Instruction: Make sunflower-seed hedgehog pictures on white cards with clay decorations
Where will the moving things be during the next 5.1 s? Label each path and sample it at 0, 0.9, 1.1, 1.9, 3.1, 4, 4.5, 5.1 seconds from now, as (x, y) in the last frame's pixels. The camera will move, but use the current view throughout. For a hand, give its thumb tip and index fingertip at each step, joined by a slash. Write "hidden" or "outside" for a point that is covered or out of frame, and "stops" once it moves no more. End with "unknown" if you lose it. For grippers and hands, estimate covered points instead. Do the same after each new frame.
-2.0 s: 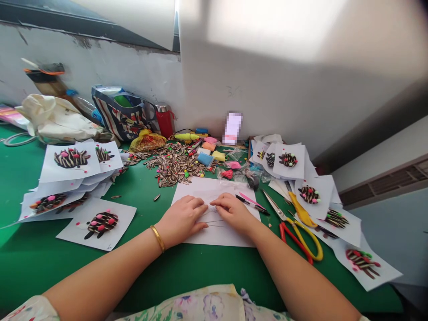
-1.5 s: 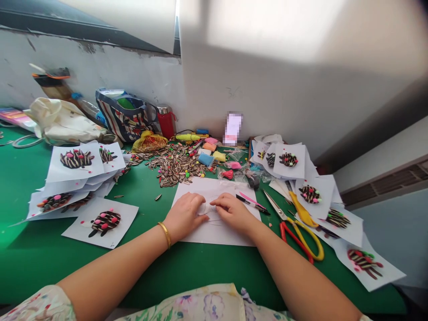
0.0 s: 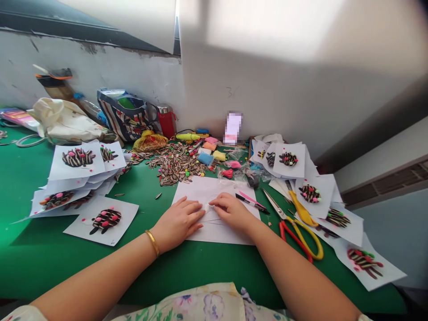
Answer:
left hand: (201, 225)/(207, 214) (201, 212)/(200, 209) (200, 213)/(201, 213) (198, 212)/(199, 212) (201, 216)/(196, 216) (194, 211)/(194, 214) (197, 214)/(196, 216) (187, 201)/(189, 197)

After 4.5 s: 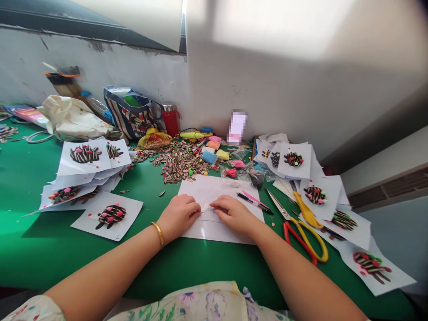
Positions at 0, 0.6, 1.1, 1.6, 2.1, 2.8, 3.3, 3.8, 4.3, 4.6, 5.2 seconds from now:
white card with hedgehog outline and white clay: (214, 204) (214, 204) (214, 204) (214, 204) (214, 204) (214, 204) (214, 204) (218, 203) (216, 165) (218, 158) (208, 169)
left hand: (201, 212)/(199, 214) (191, 198)/(192, 195) (190, 195)/(195, 193) (201, 196)/(201, 198) (205, 186)/(210, 185) (204, 200)/(199, 190) (199, 187)/(200, 190) (200, 199)/(201, 193) (191, 168)/(188, 174) (194, 166)/(192, 170) (208, 182)/(206, 171)
right hand: (217, 211)/(208, 208) (217, 211)/(208, 208) (218, 211)/(208, 208) (233, 198)/(227, 197) (259, 195)/(258, 198) (246, 191)/(244, 193) (237, 190)/(236, 187) (227, 202)/(228, 191) (244, 174)/(244, 161) (228, 174)/(221, 181) (217, 182)/(211, 188)

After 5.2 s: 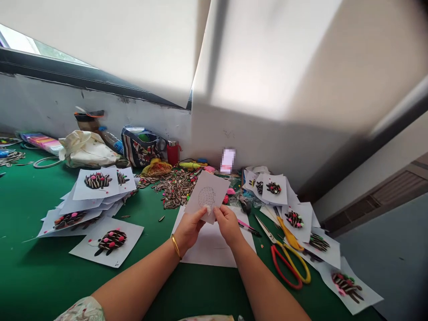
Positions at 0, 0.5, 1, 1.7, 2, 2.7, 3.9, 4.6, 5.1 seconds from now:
white card with hedgehog outline and white clay: (207, 196) (207, 198) (209, 198) (214, 200) (213, 200) (214, 200) (212, 197) (199, 197) (199, 203)
left hand: (208, 207)/(205, 198) (204, 206)/(203, 198) (206, 209)/(207, 201) (206, 210)/(211, 209) (204, 209)/(209, 207) (206, 210)/(211, 209) (186, 199)/(205, 200) (207, 209)/(205, 203) (204, 208)/(207, 202)
right hand: (214, 207)/(210, 212) (212, 210)/(207, 209) (210, 211)/(209, 205) (212, 212)/(209, 203) (212, 214)/(208, 204) (213, 211)/(209, 203) (215, 208)/(210, 202) (212, 213)/(215, 201) (214, 210)/(213, 206)

